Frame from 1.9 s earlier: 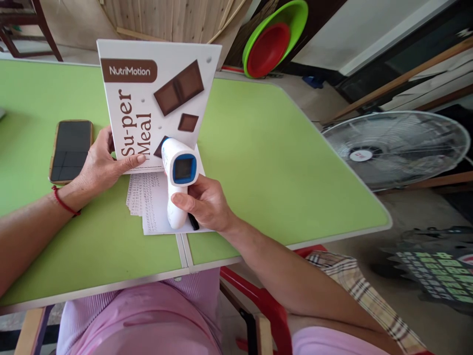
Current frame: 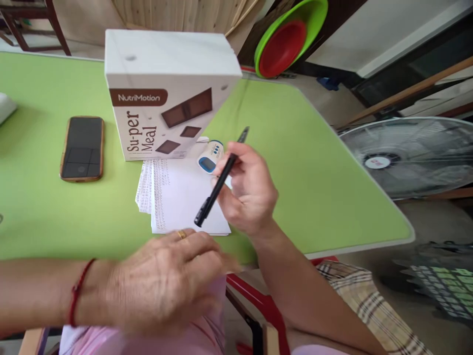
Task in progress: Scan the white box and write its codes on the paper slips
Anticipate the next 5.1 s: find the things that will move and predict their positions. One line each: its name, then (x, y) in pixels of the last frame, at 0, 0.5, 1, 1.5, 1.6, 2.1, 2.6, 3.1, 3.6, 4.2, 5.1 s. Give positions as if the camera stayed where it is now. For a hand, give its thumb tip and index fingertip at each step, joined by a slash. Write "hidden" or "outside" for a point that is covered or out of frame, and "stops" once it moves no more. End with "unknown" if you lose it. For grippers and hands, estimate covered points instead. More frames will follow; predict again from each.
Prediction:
black pen: (222, 177) (274, 169) (220, 177) (215, 180) (214, 180) (214, 180) (215, 179) (215, 179) (220, 177) (219, 177) (230, 180)
left hand: (218, 287)/(226, 271) (185, 230)/(179, 208) (149, 136)/(133, 164) (161, 201)/(157, 193) (160, 201)/(156, 192) (160, 202)/(155, 191) (160, 201)/(156, 190) (160, 201)/(155, 191) (159, 202)/(156, 191) (160, 202)/(156, 192) (162, 191)/(157, 182)
right hand: (207, 179)/(217, 147) (204, 159)/(195, 159) (179, 178)/(182, 182) (177, 179)/(178, 184) (176, 179)/(177, 184) (177, 179)/(178, 185) (178, 179)/(179, 185) (177, 178)/(180, 183) (181, 176)/(184, 182) (181, 177)/(184, 182) (186, 171)/(186, 175)

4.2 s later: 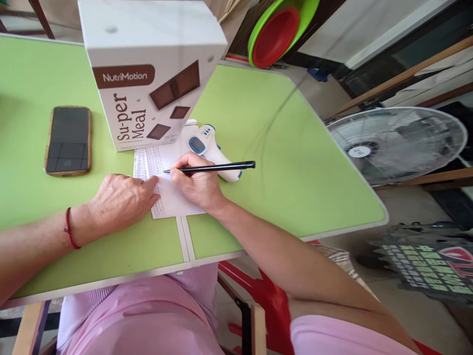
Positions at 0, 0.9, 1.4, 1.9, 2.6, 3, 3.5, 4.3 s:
white NutriMotion Super Meal box: (150, 79) (150, 79) (145, 76) (140, 74) (150, 84) (159, 89) (163, 79) (151, 87)
white and blue handheld scanner: (211, 150) (211, 150) (211, 150) (208, 139) (182, 157) (176, 150) (180, 157) (191, 163)
black pen: (210, 168) (221, 170) (191, 185) (206, 214) stops
left hand: (152, 195)/(149, 186) (154, 185)/(149, 176) unknown
right hand: (173, 169)/(176, 174) (177, 163)/(178, 167) (189, 163)/(173, 168) (202, 156)/(206, 149) (168, 174)/(168, 178) (166, 185)/(167, 186) (172, 192)/(167, 199) (175, 171)/(172, 181)

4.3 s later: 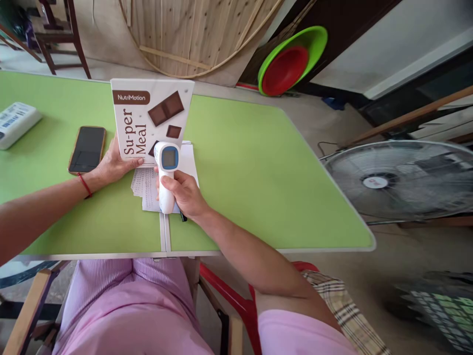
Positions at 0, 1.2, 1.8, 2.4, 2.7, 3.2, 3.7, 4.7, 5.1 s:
white NutriMotion Super Meal box: (150, 119) (147, 119) (146, 119) (146, 121) (138, 106) (151, 114) (146, 113) stops
white and blue handheld scanner: (167, 172) (164, 171) (166, 171) (171, 166) (187, 159) (189, 159) (195, 160) stops
black pen: (183, 215) (183, 215) (183, 215) (183, 215) (183, 215) (183, 215) (180, 168) (188, 172) (185, 169)
left hand: (146, 163)/(136, 139) (148, 161)/(133, 137) (146, 154)/(132, 137) (145, 154)/(133, 137) (137, 142)/(121, 124) (138, 149)/(127, 122) (149, 190)/(145, 169) (145, 177)/(142, 173) outside/(98, 352)
right hand: (159, 176)/(161, 186) (158, 179)/(161, 181) (160, 178)/(164, 181) (165, 176)/(172, 179) (186, 174)/(190, 165) (184, 169)/(189, 164) (176, 173)/(179, 157) (162, 172)/(162, 172) (160, 173)/(162, 170)

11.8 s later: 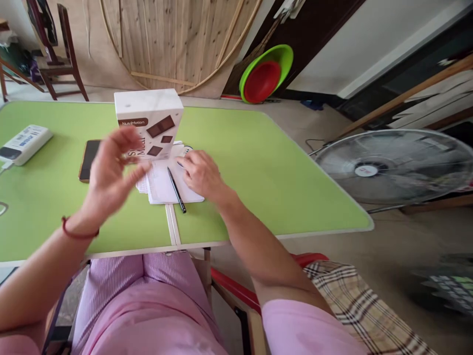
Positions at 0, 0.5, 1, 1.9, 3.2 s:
white NutriMotion Super Meal box: (149, 122) (148, 126) (144, 129) (145, 129) (145, 134)
white and blue handheld scanner: (183, 154) (187, 153) (143, 152) (139, 154) (154, 139)
left hand: (150, 170)/(140, 140) (145, 149)/(130, 135) (136, 144)/(130, 144) (144, 152)/(130, 145) (142, 153)/(129, 147)
right hand: (186, 169)/(174, 162) (185, 165)/(191, 161) (164, 172)/(167, 181) stops

